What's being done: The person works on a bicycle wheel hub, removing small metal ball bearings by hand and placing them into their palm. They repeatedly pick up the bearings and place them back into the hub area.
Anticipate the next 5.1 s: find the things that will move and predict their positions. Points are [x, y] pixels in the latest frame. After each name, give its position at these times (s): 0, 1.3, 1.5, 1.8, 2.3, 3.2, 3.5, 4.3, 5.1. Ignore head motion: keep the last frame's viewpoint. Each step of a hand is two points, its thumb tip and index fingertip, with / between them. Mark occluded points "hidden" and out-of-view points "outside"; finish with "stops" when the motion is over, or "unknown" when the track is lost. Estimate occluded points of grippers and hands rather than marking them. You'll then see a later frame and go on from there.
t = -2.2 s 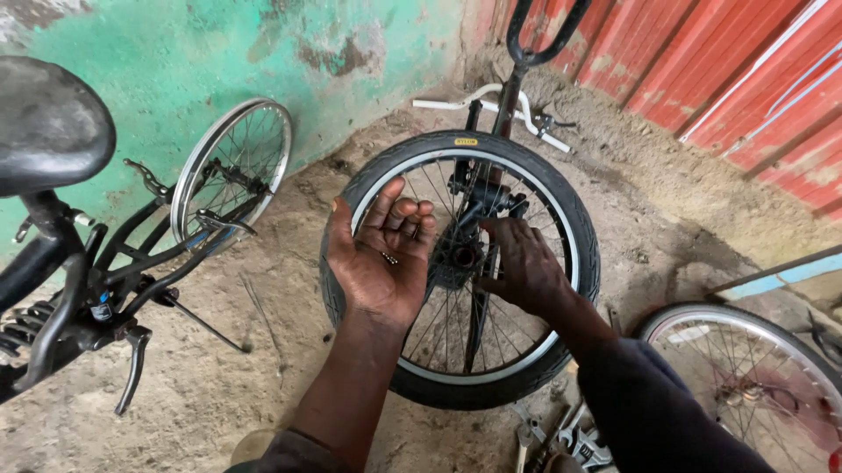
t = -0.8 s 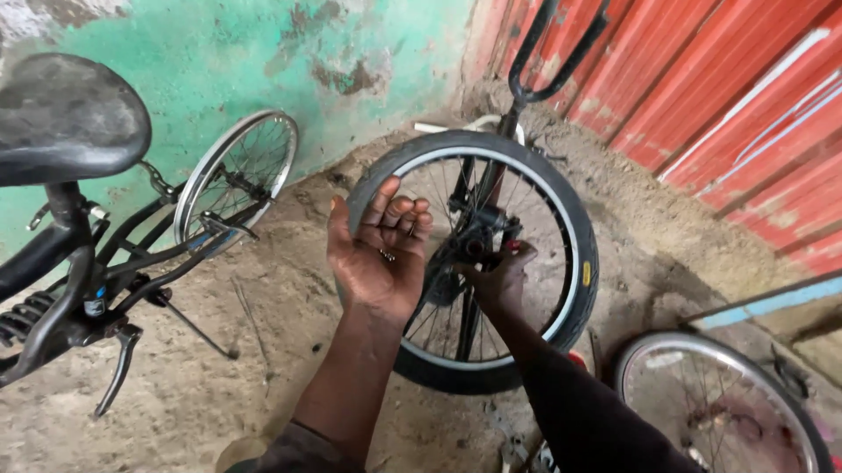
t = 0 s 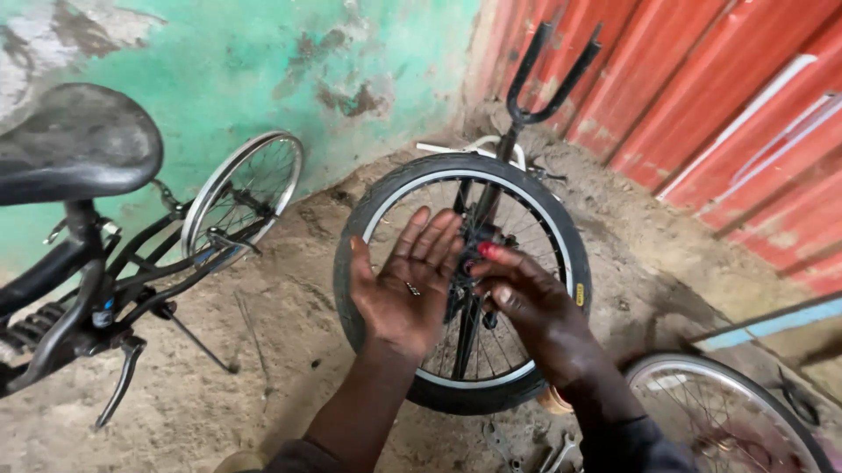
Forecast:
left hand: [345, 237]/[421, 209] [337, 236]/[411, 204] [339, 234]/[413, 204] [343, 233]/[415, 207] [346, 233]/[417, 209] [349, 230]/[417, 210] [352, 231]/[419, 210] [355, 230]/[418, 211] [361, 229]/[424, 211]
right hand: [495, 288]/[487, 247] [483, 324]/[482, 268] [484, 323]/[484, 271] [481, 324]/[484, 275] [485, 315]/[486, 274] [483, 300]/[488, 271] [485, 302]/[488, 275] [502, 313]/[488, 279] [474, 301]/[483, 273]

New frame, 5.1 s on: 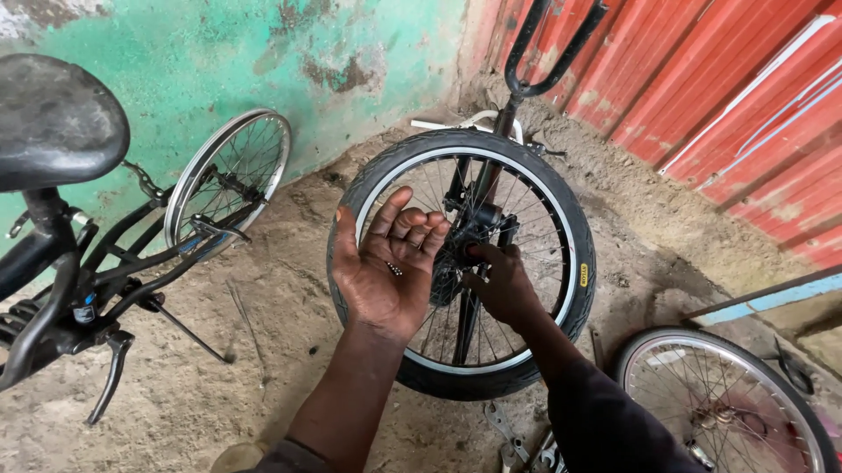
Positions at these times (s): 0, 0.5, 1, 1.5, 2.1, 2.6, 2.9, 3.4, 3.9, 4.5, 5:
bicycle wheel with black tire and yellow label: [462, 263] [462, 263] [468, 264] [467, 271] [480, 268] [466, 281] [472, 278] [459, 271] stops
small metal ball bearings: [395, 269] [394, 269] [401, 268] [396, 267] [400, 267] [402, 265] [405, 264] [391, 267] [395, 266] [417, 280] [417, 280]
left hand: [336, 211]/[403, 189] [337, 210]/[403, 190] [343, 210]/[409, 190] [338, 208]/[405, 189] [341, 208]/[408, 190] [344, 207]/[411, 191] [346, 207]/[412, 190] [330, 207]/[398, 188] [339, 214]/[403, 193] [329, 238]/[429, 188] [324, 244]/[422, 192]
right hand: [462, 281]/[471, 252] [474, 275]/[500, 252] [442, 283]/[491, 253] [451, 294]/[497, 260] [473, 275]/[506, 242] [472, 293]/[500, 258] [468, 283]/[495, 252] [449, 279]/[482, 241] [486, 288]/[508, 245] [444, 291]/[434, 260] [439, 300]/[424, 270]

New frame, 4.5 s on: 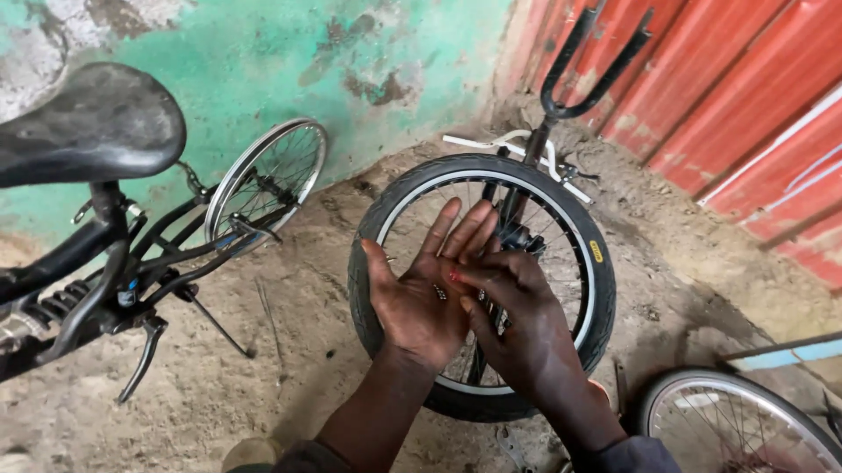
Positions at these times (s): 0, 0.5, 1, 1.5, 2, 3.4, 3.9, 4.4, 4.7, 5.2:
small metal ball bearings: [439, 292] [439, 292] [439, 291] [442, 291] [460, 277] [465, 278] [471, 276] stops
left hand: [358, 244]/[458, 203] [353, 250]/[451, 206] [353, 250]/[446, 209] [358, 250]/[453, 209] [364, 249]/[460, 218] [378, 249]/[464, 228] stops
right hand: [466, 305]/[457, 274] [460, 313]/[447, 282] [457, 317]/[444, 286] [453, 315]/[444, 292] [476, 295]/[466, 281] [473, 292]/[466, 280] [483, 276]/[466, 281] [482, 274]/[471, 277] [474, 284]/[472, 277] [471, 287]/[470, 275]

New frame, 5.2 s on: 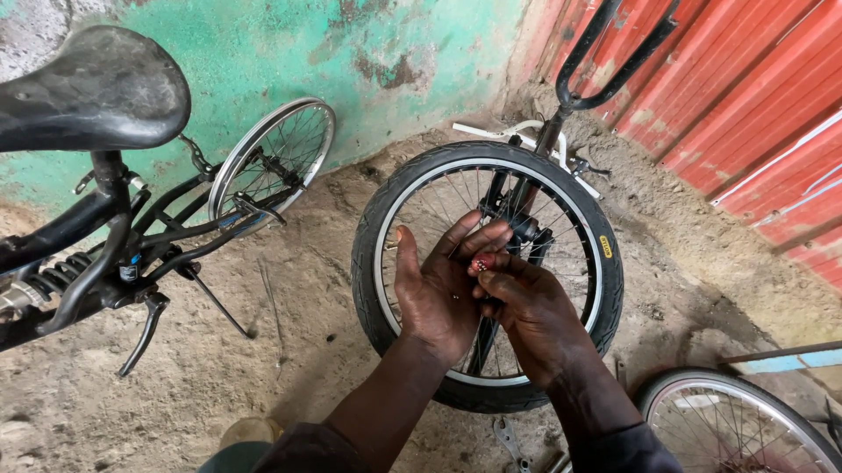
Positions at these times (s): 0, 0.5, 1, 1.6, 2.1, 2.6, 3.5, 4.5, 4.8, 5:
small metal ball bearings: [480, 265] [473, 274] [478, 247] [478, 245] [485, 243] [491, 251] [410, 253] [417, 259] stops
left hand: [388, 233]/[477, 214] [398, 231]/[482, 219] [449, 231]/[486, 218] [457, 235]/[487, 221] [438, 235]/[481, 220] [426, 228]/[470, 214] [381, 197]/[418, 179] [387, 200]/[426, 182] stops
right hand: [479, 272]/[477, 261] [455, 288]/[464, 273] [505, 247]/[480, 245] [512, 248]/[480, 245] [521, 241]/[488, 243] [495, 271]/[495, 249] [520, 276]/[519, 256] [510, 284]/[499, 259] [505, 286]/[498, 261] [502, 286]/[496, 261]

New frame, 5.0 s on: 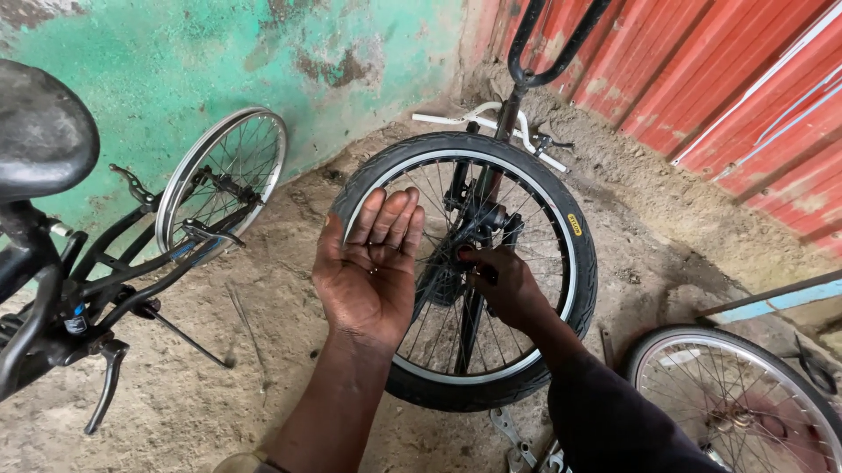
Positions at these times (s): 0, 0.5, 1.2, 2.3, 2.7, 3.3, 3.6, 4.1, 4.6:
right hand: [471, 282]/[462, 257] [470, 280]/[464, 256] [474, 281]/[466, 258] [470, 282]/[463, 254] [479, 276]/[480, 252] [485, 277]/[469, 252] [481, 284]/[463, 255] stops

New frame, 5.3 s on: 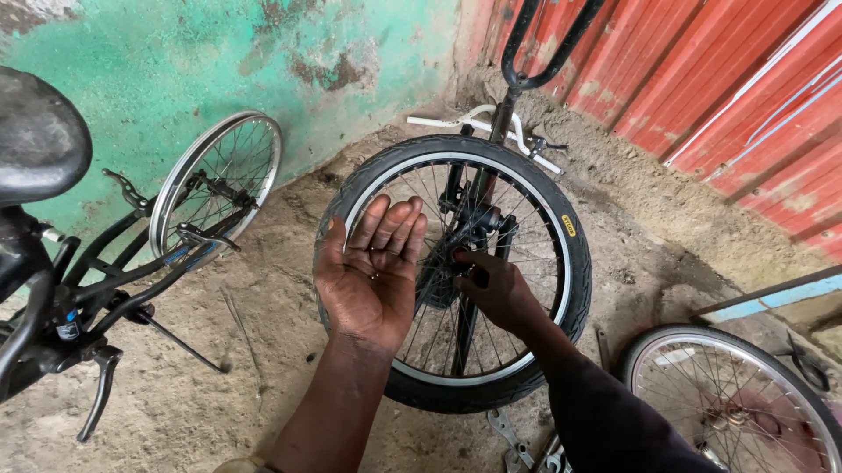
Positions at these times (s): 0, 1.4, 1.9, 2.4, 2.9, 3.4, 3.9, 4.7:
bicycle wheel with black tire and yellow label: [455, 271] [456, 285] [451, 256] [450, 267] [435, 273] [457, 266] [459, 272] [455, 292]
left hand: [333, 219]/[378, 197] [325, 212]/[367, 188] [320, 210]/[364, 186] [327, 211]/[370, 187] [331, 212]/[373, 188] [332, 213]/[373, 189] [332, 214]/[374, 193] [330, 215]/[373, 200]
right hand: [458, 285]/[458, 260] [431, 285]/[480, 252] [504, 217]/[512, 236] [474, 229]/[479, 249] [500, 240]/[492, 263] [564, 243]/[524, 264] [550, 269]/[501, 278] [520, 282]/[492, 291]

